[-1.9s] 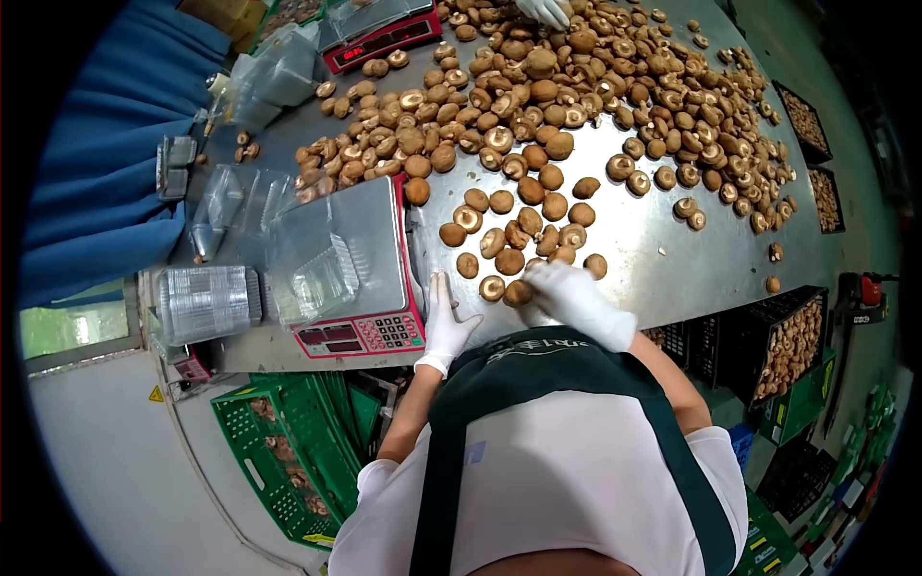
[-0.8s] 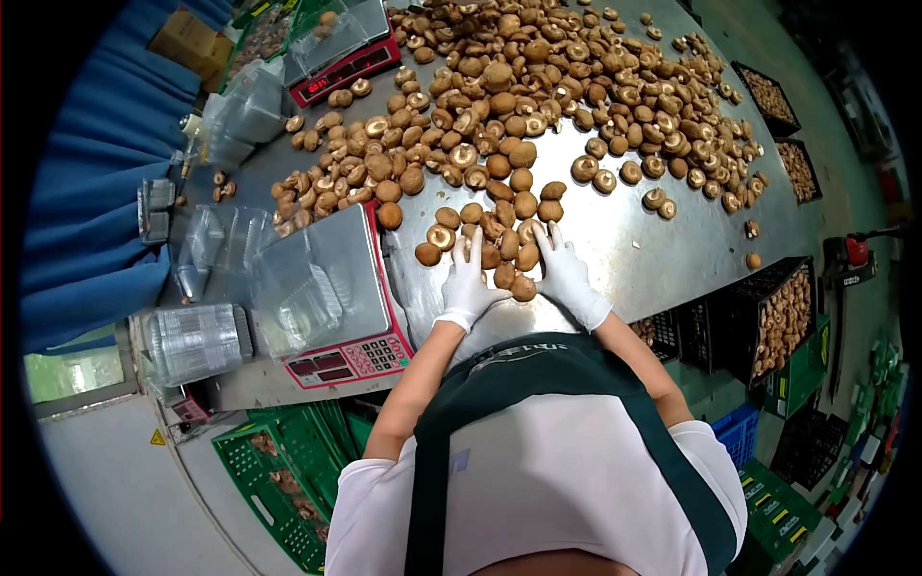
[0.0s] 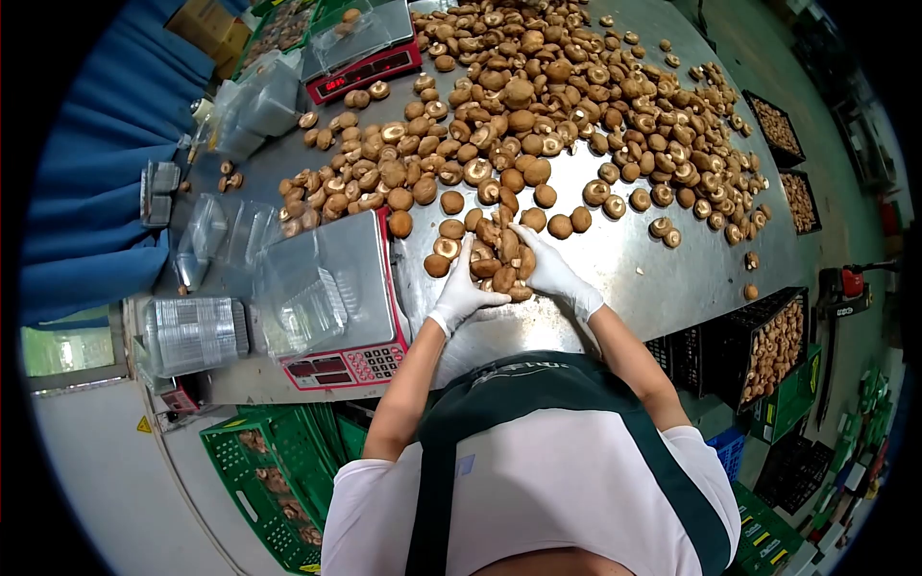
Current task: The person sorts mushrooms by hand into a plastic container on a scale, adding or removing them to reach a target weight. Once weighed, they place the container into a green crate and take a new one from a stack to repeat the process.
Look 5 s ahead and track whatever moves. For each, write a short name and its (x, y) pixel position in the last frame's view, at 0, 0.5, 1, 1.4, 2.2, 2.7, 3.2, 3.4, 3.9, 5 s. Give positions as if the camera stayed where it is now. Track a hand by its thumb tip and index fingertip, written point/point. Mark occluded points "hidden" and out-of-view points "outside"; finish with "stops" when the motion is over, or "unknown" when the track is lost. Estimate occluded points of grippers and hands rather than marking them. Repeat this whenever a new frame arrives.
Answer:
clear plastic clamshell container: (308, 307) (308, 307) (308, 307) (294, 304) (262, 312) (262, 312) (262, 312) (262, 312) (262, 309) (279, 305)
handful of brown mushrooms: (500, 261) (494, 287) (294, 306) (290, 303) (290, 303) (290, 303) (290, 303) (290, 303) (290, 303) (280, 306)
brown mushroom: hidden hidden hidden hidden (353, 386) (248, 368) (261, 314) (261, 314) (261, 314) hidden
brown mushroom: hidden hidden hidden hidden (452, 227) (358, 264) (294, 280) stops
left hand: (510, 298)/(476, 236) (496, 330)/(479, 262) (301, 349)/(270, 283) (270, 331)/(249, 296) (356, 393)/(343, 382) (252, 376)/(239, 351) (240, 318)/(225, 300) (211, 291)/(216, 280) (215, 308)/(219, 287) (260, 301)/(245, 270)
right hand: (513, 275)/(511, 223) (499, 304)/(498, 252) (316, 313)/(284, 262) (363, 274)/(353, 245) (442, 268)/(438, 246) (345, 280)/(333, 253) (295, 272)/(275, 252) (308, 240)/(303, 211) (303, 257)/(308, 238) (304, 282)/(287, 260)

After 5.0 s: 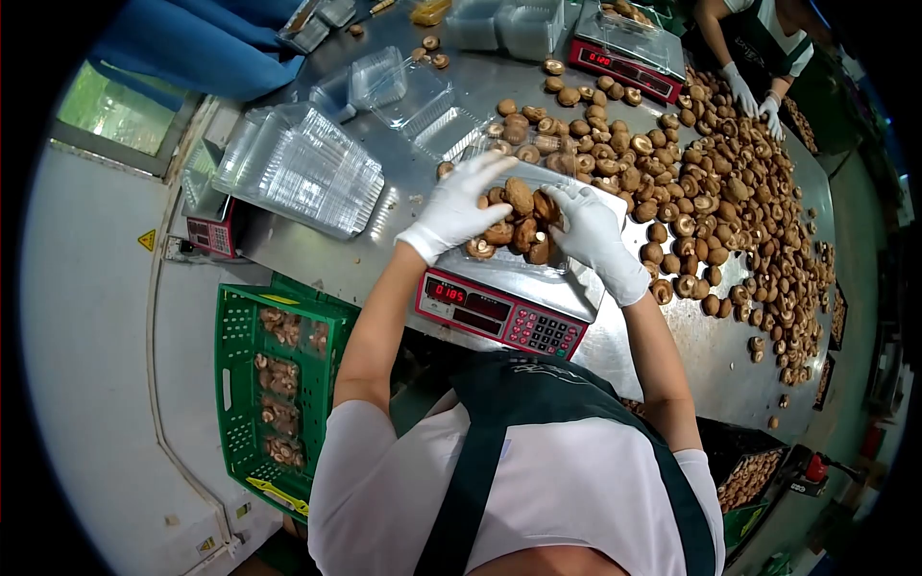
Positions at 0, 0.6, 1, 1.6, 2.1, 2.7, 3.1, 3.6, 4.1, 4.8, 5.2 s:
clear plastic clamshell container: (516, 223) (517, 221) (517, 221) (515, 225) (522, 231) (471, 326) (414, 359) (394, 365) (383, 338) (319, 388) hidden
handful of brown mushrooms: (514, 225) (518, 224) (518, 224) (518, 224) (523, 233) (460, 332) (400, 372) (376, 380) (368, 355) (318, 389) hidden
brown mushroom: (547, 207) (657, 226) hidden hidden hidden hidden hidden hidden hidden hidden hidden
left hand: (504, 207)/(511, 164) (528, 195)/(528, 155) (464, 124)/(456, 124) (462, 241)/(451, 213) (463, 265)/(458, 261) (407, 317)/(398, 288) (384, 365)/(380, 332) (368, 370)/(370, 349) (344, 371)/(349, 338) (301, 370)/(289, 373) (280, 179)/(266, 161)
right hand: (555, 221)/(551, 188) (652, 235)/(662, 214) (646, 235)/(651, 215) (579, 251)/(589, 229) (571, 273)/(573, 269) (535, 289)/(532, 286) (451, 361)/(441, 344) (433, 360)/(416, 348) (414, 377)/(408, 351) (496, 336)/(493, 331) (530, 340)/(529, 330)

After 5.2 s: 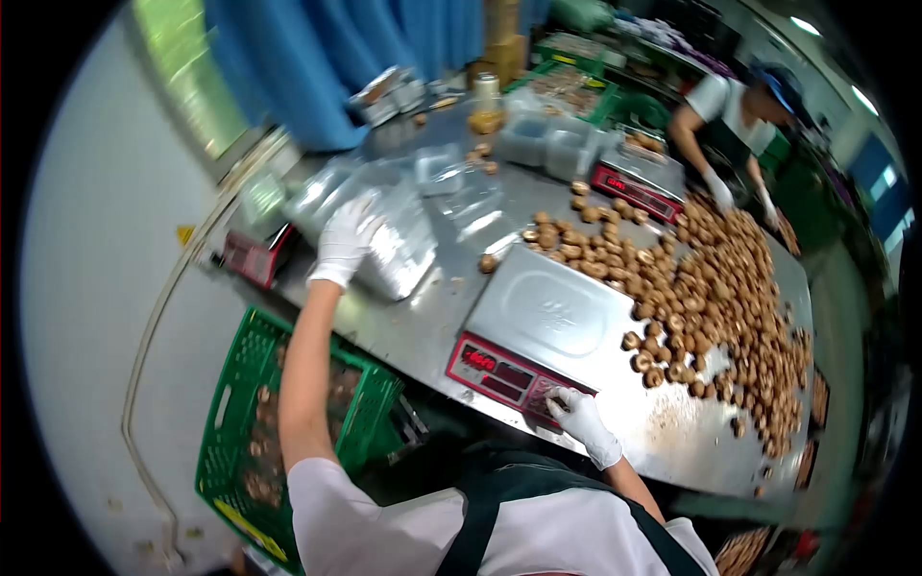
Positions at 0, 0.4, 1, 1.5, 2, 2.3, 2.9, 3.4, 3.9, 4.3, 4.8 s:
clear plastic clamshell container: hidden (349, 195) (329, 170) (561, 309) (566, 320) stops
handful of brown mushrooms: hidden (670, 366) (670, 366) (670, 366) (670, 366) (671, 361) (676, 398) (668, 410) (666, 419) (682, 389) (684, 381)
left hand: (374, 222)/(364, 203) (360, 205)/(358, 213) (313, 173)/(306, 179) (533, 337)/(536, 331) (649, 402)/(648, 363) (656, 387)/(665, 336) (664, 417)/(670, 371) (644, 413)/(652, 386) (647, 442)/(659, 407) (679, 409)/(683, 360) (678, 400)/(685, 364)
right hand: (550, 402)/(549, 394) (605, 416)/(603, 411) (643, 414)/(640, 412) (680, 409)/(681, 404) (695, 403)/(718, 390) (683, 377)/(712, 351) (687, 383)/(698, 366) (696, 407)/(708, 397) (665, 459)/(694, 438) (680, 407)/(709, 376) (687, 399)/(700, 363)

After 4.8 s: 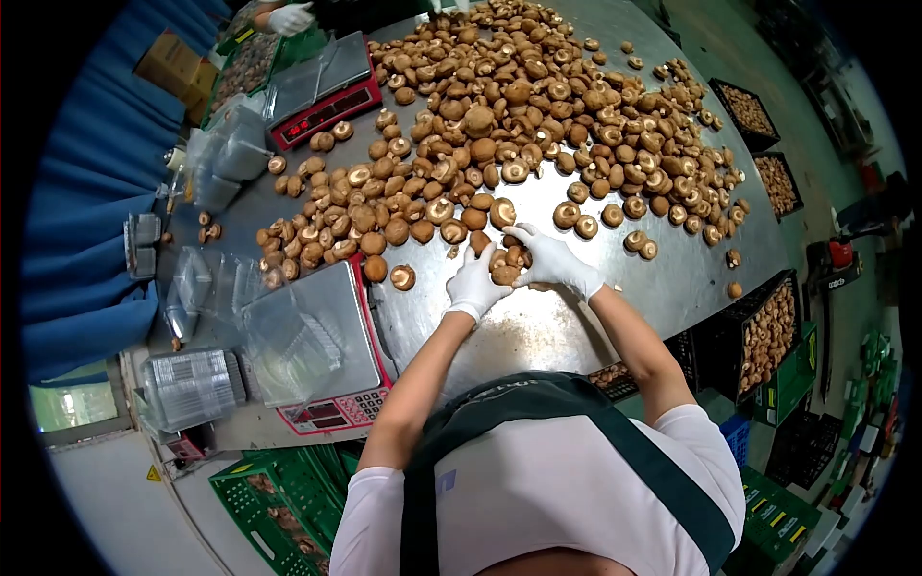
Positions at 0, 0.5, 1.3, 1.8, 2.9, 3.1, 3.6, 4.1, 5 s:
handful of brown mushrooms: (507, 261) (528, 302) (265, 365) (297, 361) (317, 355) (317, 355) (302, 368) (312, 353) (313, 355)
pair of brown mushrooms: hidden hidden hidden (386, 288) (389, 270) (330, 303) (268, 362) (256, 376) hidden
left hand: (511, 293)/(491, 243) (521, 333)/(518, 289) (289, 391)/(256, 364) (290, 376)/(267, 354) (285, 372)/(264, 351) (280, 380)/(259, 364) (282, 379)/(251, 359) (260, 381)/(249, 375) (278, 371)/(255, 351)
right hand: (518, 287)/(508, 229) (527, 329)/(530, 291) (289, 387)/(265, 363) (382, 285)/(385, 257) (384, 256)/(378, 251) (321, 287)/(313, 286) (274, 369)/(253, 347) (294, 372)/(274, 335) (650, 331)/(663, 328)

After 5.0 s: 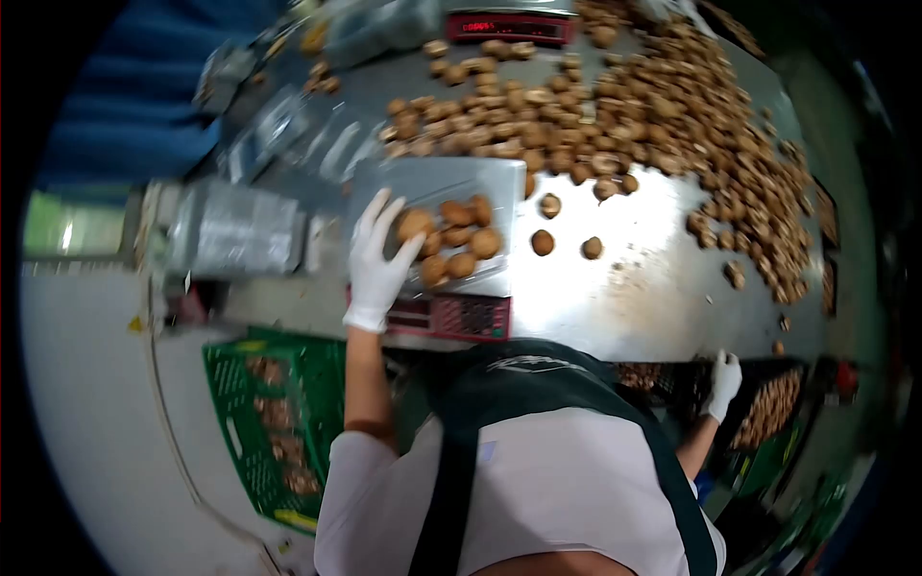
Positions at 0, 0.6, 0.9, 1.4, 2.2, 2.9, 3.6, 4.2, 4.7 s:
clear plastic clamshell container: (448, 239) (456, 229) (460, 240) (466, 241) (481, 232) (480, 235) (488, 281) (410, 330) (290, 454)
handful of brown mushrooms: (448, 239) (478, 235) (477, 241) (471, 244) (477, 240) (476, 240) (476, 293) (371, 363) (280, 458)
brown mushroom: hidden (699, 223) (686, 197) (492, 244) hidden hidden hidden hidden hidden
left hand: (415, 238)/(400, 203) (485, 259)/(473, 207) (448, 240)/(443, 215) (442, 233)/(437, 210) (362, 149)/(366, 142) (428, 283)/(421, 270) (427, 312)/(407, 291) (353, 372)/(317, 356) (266, 474)/(270, 456)
right hand: (717, 347)/(724, 350) (699, 239)/(706, 228) (679, 203)/(682, 193) (502, 244)/(499, 217) (599, 216)/(594, 207) (544, 248)/(540, 238) (534, 273)/(533, 268) (401, 368)/(386, 346) (262, 529)/(250, 525)

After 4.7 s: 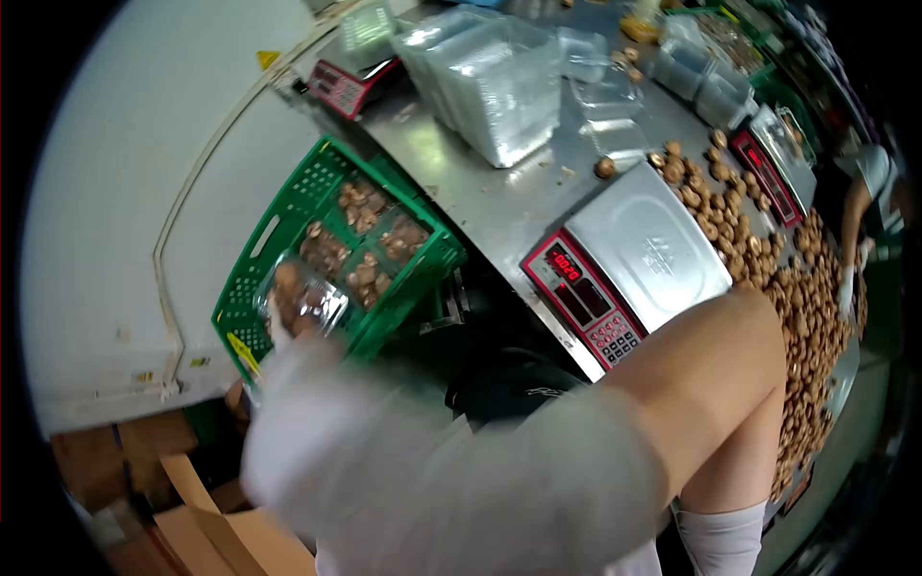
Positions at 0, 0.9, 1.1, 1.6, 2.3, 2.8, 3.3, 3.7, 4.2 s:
clear plastic clamshell container: hidden hidden hidden (484, 48) (661, 250) (655, 258) stops
handful of brown mushrooms: hidden hidden hidden hidden (747, 323) (747, 323) (774, 317) (746, 359) (727, 370)
left hand: (273, 301)/(292, 288) (500, 85)/(491, 57) (508, 70)/(492, 75) (478, 36)/(467, 41) (626, 266)/(633, 263) (759, 329)/(772, 299) (761, 339)/(773, 297) (735, 378)/(753, 358) (696, 402)/(717, 383)
right hand: (389, 432)/(371, 417) (735, 386)/(749, 363) (700, 414)/(707, 403) (671, 445)/(675, 434) (682, 439)/(678, 434) (770, 370)/(778, 362) (773, 333)/(778, 335) (735, 380)/(744, 378) (739, 399)/(739, 398)

